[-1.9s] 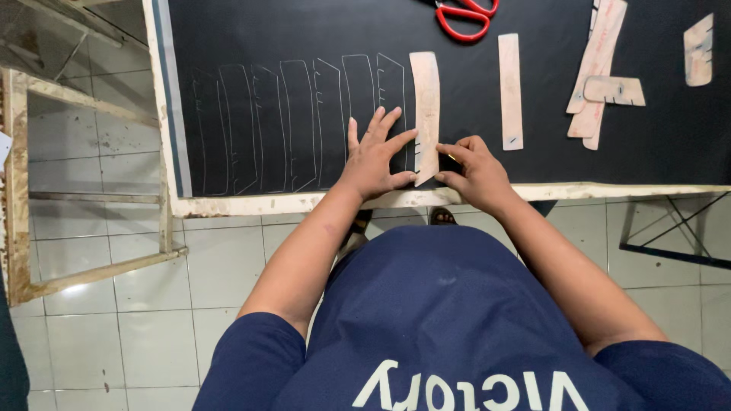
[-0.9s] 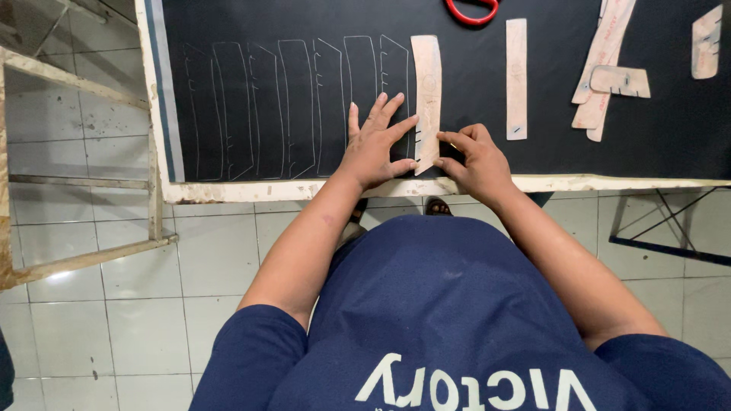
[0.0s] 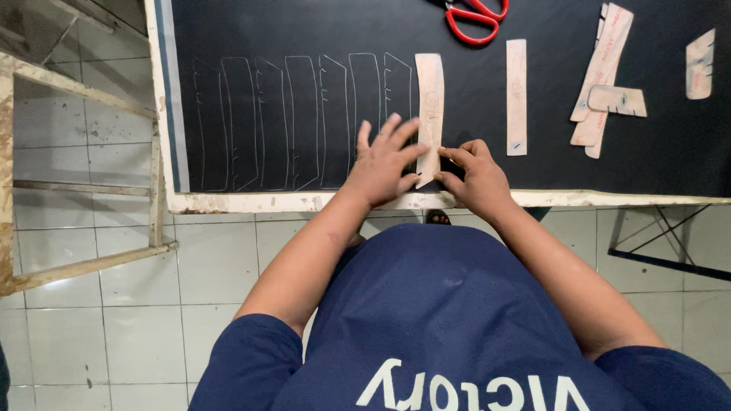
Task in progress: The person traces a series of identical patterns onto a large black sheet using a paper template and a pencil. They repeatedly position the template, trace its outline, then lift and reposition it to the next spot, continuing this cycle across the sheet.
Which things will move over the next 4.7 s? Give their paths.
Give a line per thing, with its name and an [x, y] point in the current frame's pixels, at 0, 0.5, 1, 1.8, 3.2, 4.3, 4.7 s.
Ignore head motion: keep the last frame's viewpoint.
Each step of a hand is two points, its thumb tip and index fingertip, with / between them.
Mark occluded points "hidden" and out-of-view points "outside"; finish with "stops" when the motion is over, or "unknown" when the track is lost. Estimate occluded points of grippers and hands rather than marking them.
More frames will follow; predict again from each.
curved notched paper template: [431, 119] [448, 108] [460, 133] [458, 127] [451, 122] [453, 104] [452, 97]
thin yellow pencil: [452, 161] [437, 137] [445, 99] [475, 60] [450, 193] [450, 127] [446, 123]
left hand: [416, 182]/[425, 144] [442, 180]/[440, 152] [460, 188]/[455, 178] [457, 187]/[453, 178] [437, 155]/[449, 148] [439, 129]/[447, 133] [432, 124]/[448, 124]
right hand: [441, 176]/[444, 152] [433, 135]/[435, 134] [446, 102]/[449, 100] [473, 54]/[478, 51] [449, 197]/[445, 192] [452, 132]/[453, 129] [452, 125]/[456, 125]

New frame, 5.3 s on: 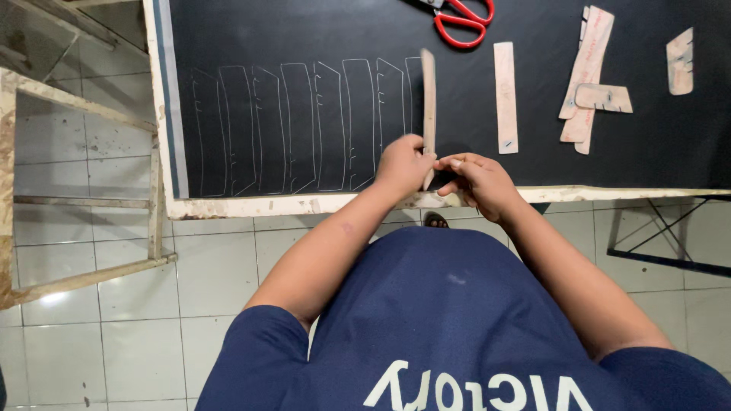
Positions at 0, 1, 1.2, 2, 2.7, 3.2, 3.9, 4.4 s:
curved notched paper template: [429, 119] [446, 128] [445, 130] [444, 136] [444, 137] [464, 116] [471, 133] [480, 133]
thin yellow pencil: [448, 167] hidden hidden [465, 172] [452, 119] [453, 133] [465, 88] [473, 77]
left hand: [430, 153]/[420, 140] [434, 170]/[435, 129] [432, 173]/[434, 132] [431, 179]/[435, 139] [439, 174]/[445, 161] [462, 169]/[464, 153] [461, 178]/[469, 165] [470, 177]/[479, 162]
right hand: [456, 161]/[442, 166] [455, 163]/[460, 154] [454, 167]/[459, 157] [452, 176]/[459, 164] [452, 122]/[455, 120] [453, 133]/[453, 132] [465, 90]/[467, 88] [473, 72]/[476, 69]

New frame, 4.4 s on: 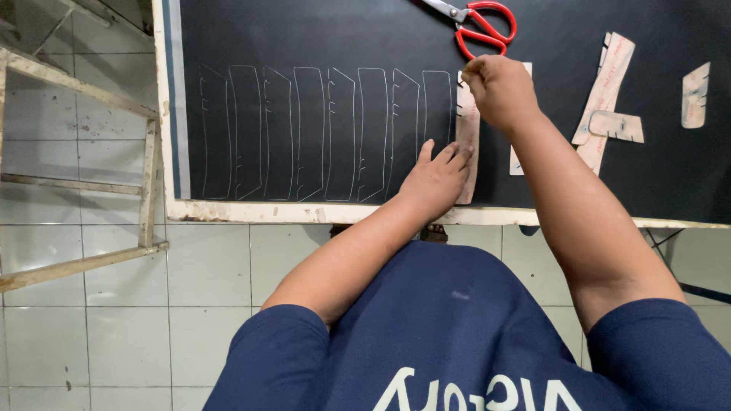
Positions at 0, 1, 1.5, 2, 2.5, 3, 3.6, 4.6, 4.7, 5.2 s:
curved notched paper template: [468, 136] [473, 134] [469, 137] [467, 137] [460, 136] [449, 147] [422, 163] [455, 164] [457, 162] [483, 138]
thin yellow pencil: [464, 79] [496, 83] [482, 200] [469, 213] [453, 188] [481, 167] hidden [473, 84] [471, 74] [510, 65]
straight paper strip: [517, 160] [517, 160] [517, 160] [517, 160] [517, 160] [526, 120] [627, 87] [635, 88] stops
stack of long paper templates: [605, 98] [605, 98] [605, 98] [605, 98] [605, 98] [605, 98] [644, 81] [675, 75] stops
short notched paper piece: [616, 126] [616, 126] [616, 126] [616, 126] [616, 126] [616, 126] [670, 116] [682, 92] stops
left hand: [456, 180]/[466, 165] [461, 178]/[468, 168] [454, 181]/[466, 167] [447, 177]/[463, 159] [434, 164]/[452, 163] [437, 204]/[450, 164] [414, 215]/[425, 177] [445, 218]/[457, 176] [448, 223]/[459, 177] [454, 209]/[456, 150]
right hand: [464, 74]/[467, 71] [497, 81]/[500, 77] [484, 208]/[486, 202] [467, 219]/[467, 212] [452, 192]/[454, 187] [480, 171]/[478, 154] [568, 148]/[574, 130] [464, 81]/[470, 55] [469, 73]/[478, 44] [509, 81]/[515, 76]

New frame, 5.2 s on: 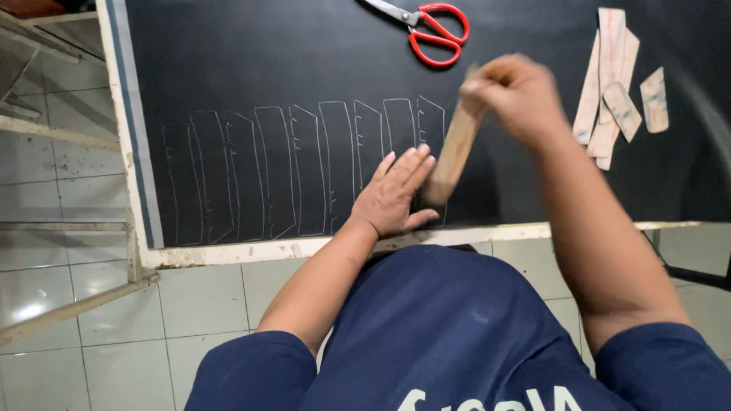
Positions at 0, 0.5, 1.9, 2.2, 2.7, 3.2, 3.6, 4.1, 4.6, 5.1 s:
curved notched paper template: [455, 144] [450, 151] [448, 142] [448, 142] [447, 140] [445, 133] [445, 123] [450, 119] [451, 133] [452, 134]
thin yellow pencil: [472, 72] hidden [478, 190] [475, 189] [473, 185] [468, 137] [438, 151] [438, 147] [435, 72] [458, 73]
left hand: [436, 215]/[431, 158] [420, 204]/[416, 160] [439, 201]/[437, 150] [440, 195]/[437, 149] [438, 192]/[437, 146] [449, 189]/[446, 158] [447, 193]/[441, 163] [453, 187]/[449, 171] [455, 188]/[454, 172] [457, 189]/[455, 179]
right hand: [472, 87]/[478, 82] [456, 224]/[456, 209] [463, 198]/[462, 174] [463, 197]/[463, 173] [461, 194]/[461, 171] [470, 143]/[471, 138] [438, 150]/[442, 152] [435, 144]/[440, 143] [433, 69]/[438, 66] [458, 67]/[462, 64]

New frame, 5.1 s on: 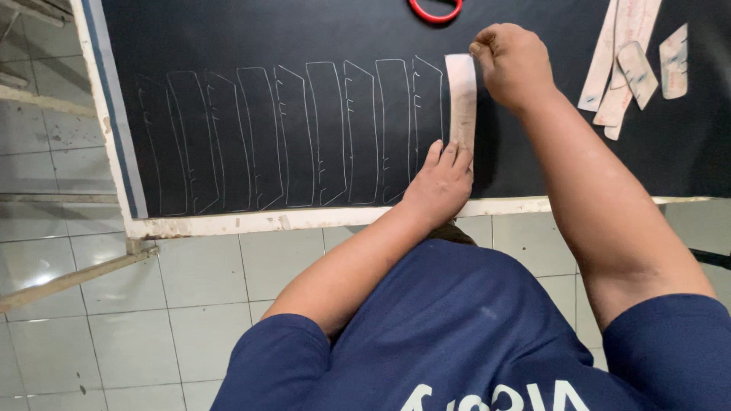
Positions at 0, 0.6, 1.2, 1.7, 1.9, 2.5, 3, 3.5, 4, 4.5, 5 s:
curved notched paper template: [463, 120] [462, 122] [458, 121] [459, 121] [461, 122] [463, 123] [460, 124] [454, 141] [442, 160] [430, 166] [418, 153]
thin yellow pencil: [473, 53] [479, 176] [455, 199] [459, 189] [463, 181] [468, 165] [474, 160] hidden hidden hidden [496, 144]
left hand: [464, 179]/[463, 168] [457, 175]/[459, 170] [443, 161]/[446, 164] [440, 157]/[449, 162] [444, 156]/[451, 162] [437, 147]/[456, 145] [430, 146]/[460, 130] [446, 184]/[456, 147] [434, 199]/[442, 161] [426, 207]/[432, 168] [412, 195]/[416, 156]
right hand: [473, 45]/[477, 43] [481, 180]/[483, 175] [457, 203]/[457, 199] [458, 192]/[458, 187] [464, 184]/[467, 180] [466, 167]/[466, 163] [461, 158]/[464, 157] [531, 133]/[528, 120] [523, 150]/[524, 136] [514, 158]/[517, 141] [492, 152]/[496, 134]

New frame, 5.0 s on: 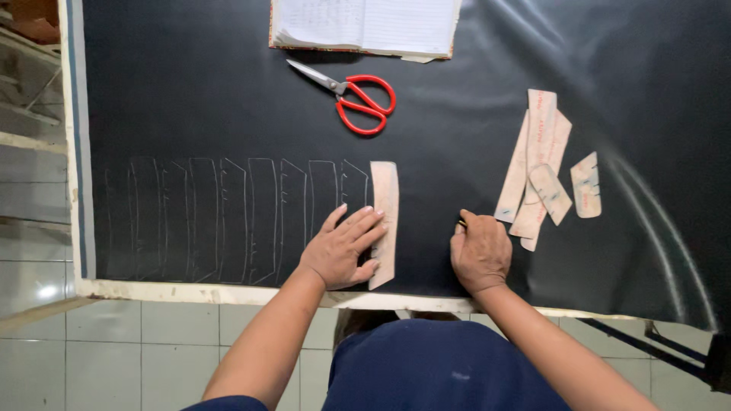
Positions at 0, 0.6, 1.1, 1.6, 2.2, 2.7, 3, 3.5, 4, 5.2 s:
curved notched paper template: [385, 224] [399, 209] [419, 202] [442, 191] [438, 194] [438, 195] [437, 194] [437, 196] [438, 195] [443, 171]
thin yellow pencil: [461, 223] [445, 184] [438, 131] [447, 171] [458, 218] [458, 219] [458, 219] [458, 220] [457, 220] [427, 197]
left hand: [376, 264]/[383, 226] [391, 247]/[399, 212] [402, 240]/[407, 196] [399, 233]/[402, 189] [422, 238]/[428, 193] [423, 237]/[426, 195] unknown
right hand: [458, 230]/[462, 213] [441, 191]/[444, 173] [416, 153]/[422, 140] [435, 254]/[436, 248] [447, 240]/[450, 209] [445, 241]/[451, 212] [446, 240]/[451, 212] [444, 242]/[450, 213] [444, 243]/[450, 213] [426, 197]/[431, 196]

